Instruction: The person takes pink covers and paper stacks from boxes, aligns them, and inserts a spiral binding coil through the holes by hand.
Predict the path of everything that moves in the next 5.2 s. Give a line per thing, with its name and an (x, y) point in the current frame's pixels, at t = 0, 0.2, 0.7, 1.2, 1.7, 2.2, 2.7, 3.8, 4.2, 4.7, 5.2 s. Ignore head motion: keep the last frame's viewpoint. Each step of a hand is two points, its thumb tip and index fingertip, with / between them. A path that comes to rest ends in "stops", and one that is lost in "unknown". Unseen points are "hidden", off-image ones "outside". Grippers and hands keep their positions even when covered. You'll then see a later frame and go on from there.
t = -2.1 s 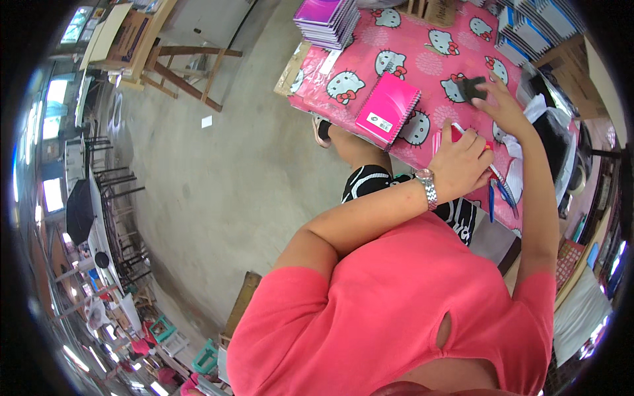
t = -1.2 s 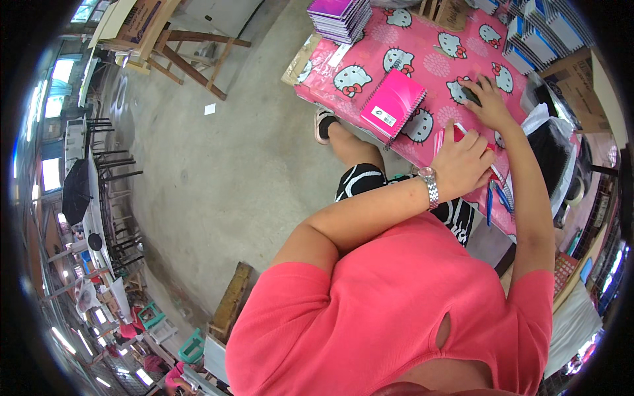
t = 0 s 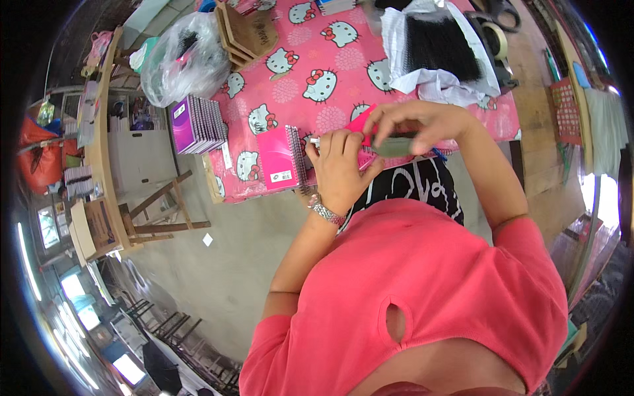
dark green rubber pad: (395, 145) (380, 138) (361, 122) (372, 84) stops
blue-handled cutting pliers: (437, 153) (437, 153) (437, 153) (437, 153) (395, 154) (361, 158) (366, 171) (466, 129) stops
pink notebook: (359, 139) (358, 146) (357, 152) (348, 133) (353, 127) (353, 126) (350, 134) (281, 156) stops
pink notebook: hidden hidden hidden (389, 142) (389, 142) (389, 142) (389, 142) (389, 142) (392, 131) (412, 127) (399, 133)
black spiral binding coil: (406, 158) (392, 152) (377, 148) (347, 130) (349, 120) (348, 123) (350, 131) (300, 155) stops
left hand: (376, 160)/(361, 139) (372, 159)/(354, 139) (343, 153)/(333, 141) (329, 147)/(322, 140) (323, 144)/(317, 133) (321, 152)/(320, 138) (315, 155)/(315, 145) (265, 182)/(255, 175) (374, 158)/(374, 140) (355, 139)/(357, 123) (362, 150)/(354, 138)
right hand: (417, 158)/(382, 146) (403, 145)/(374, 133) (370, 139)/(351, 129) (400, 100)/(399, 89) (391, 166)/(392, 134) (357, 174)/(353, 145) (361, 181)/(358, 170) (423, 52)/(428, 48) (422, 40)/(421, 38) (421, 34)/(425, 29) (387, 144)/(377, 136)

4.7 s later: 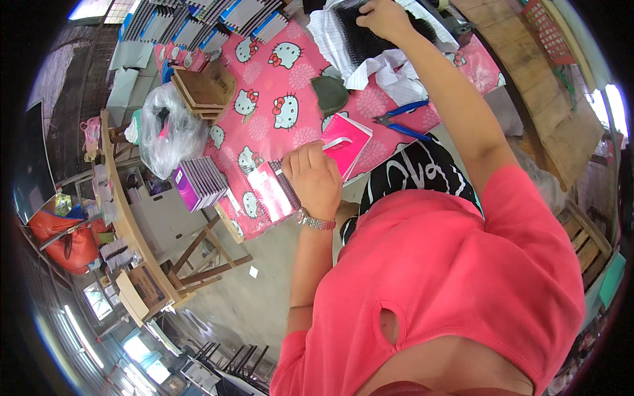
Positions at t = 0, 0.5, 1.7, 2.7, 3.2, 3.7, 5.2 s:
dark green rubber pad: (330, 93) (330, 93) (330, 93) (353, 137) (340, 128) (322, 140) (319, 66)
pink notebook: (329, 148) (323, 157) (330, 148) (332, 159) (331, 158) (328, 161) (315, 139)
black spiral binding coil: hidden (361, 143) (352, 149) (360, 151) (350, 150) (337, 155) (316, 131)
left hand: (327, 155)/(322, 140) (338, 162)/(326, 153) (345, 157)/(334, 144) (348, 159)/(330, 149) (342, 159)/(321, 150) (316, 165)/(305, 160) (299, 162)/(291, 156)
right hand: (359, 20)/(362, 12) (355, 149)/(343, 146) (359, 153)/(336, 130) (364, 145)/(341, 144) (351, 152)/(333, 141) (336, 152)/(321, 142) (403, 137)/(396, 110)

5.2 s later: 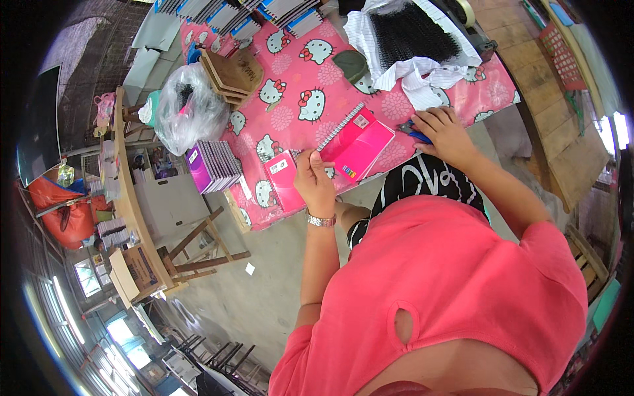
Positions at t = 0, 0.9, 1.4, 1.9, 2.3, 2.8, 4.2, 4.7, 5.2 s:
blue-handled cutting pliers: (416, 131) (348, 183) (418, 117) (425, 114) stops
pink notebook: (342, 132) (337, 136) (289, 184) stops
black spiral binding coil: (340, 127) (336, 133) (301, 177) stops
black spiral binding coil: hidden hidden hidden hidden hidden hidden hidden (363, 52) (395, 128)
left hand: (320, 154)/(313, 148) (323, 170)/(319, 156) (275, 159)/(268, 145) (285, 187)/(271, 172) (288, 188)/(270, 175) (321, 119)/(333, 126) (369, 172)/(372, 153) (361, 161)/(364, 147) (375, 175)/(370, 147)
right hand: (421, 142)/(418, 116) (347, 191)/(348, 177) (423, 127)/(422, 105) (415, 136)/(411, 121) (409, 154)/(405, 139) (398, 137)/(393, 139) (392, 20)/(389, 14) (368, 50)/(355, 51) (396, 131)/(380, 120)

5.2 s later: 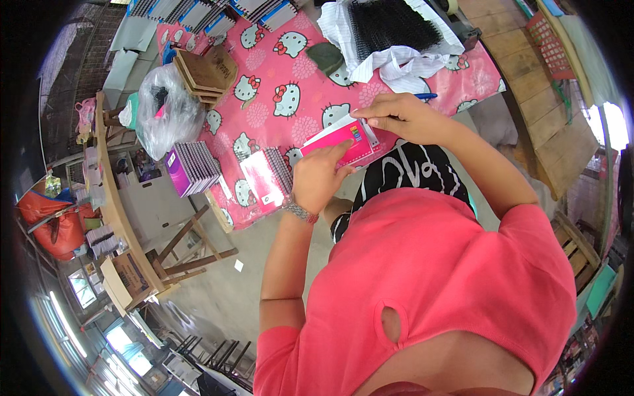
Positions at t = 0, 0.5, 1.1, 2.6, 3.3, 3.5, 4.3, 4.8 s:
black spiral binding coil: (372, 121) (378, 123) (386, 145) (364, 135) (366, 136) (364, 143) (363, 141) (368, 134)
left hand: (354, 169)/(348, 140) (351, 172)/(352, 147) (348, 172)/(350, 146) (339, 151)/(336, 139) (345, 147)/(338, 138) (346, 150)/(339, 141) (344, 149)/(338, 139) (349, 143)/(343, 131)
right hand: (374, 123)/(357, 113) (374, 124)/(363, 117) (382, 151)/(378, 147) (364, 139)/(349, 119) (362, 131)/(355, 124) (363, 144)/(356, 139) (365, 145)/(358, 139) (369, 144)/(360, 128)

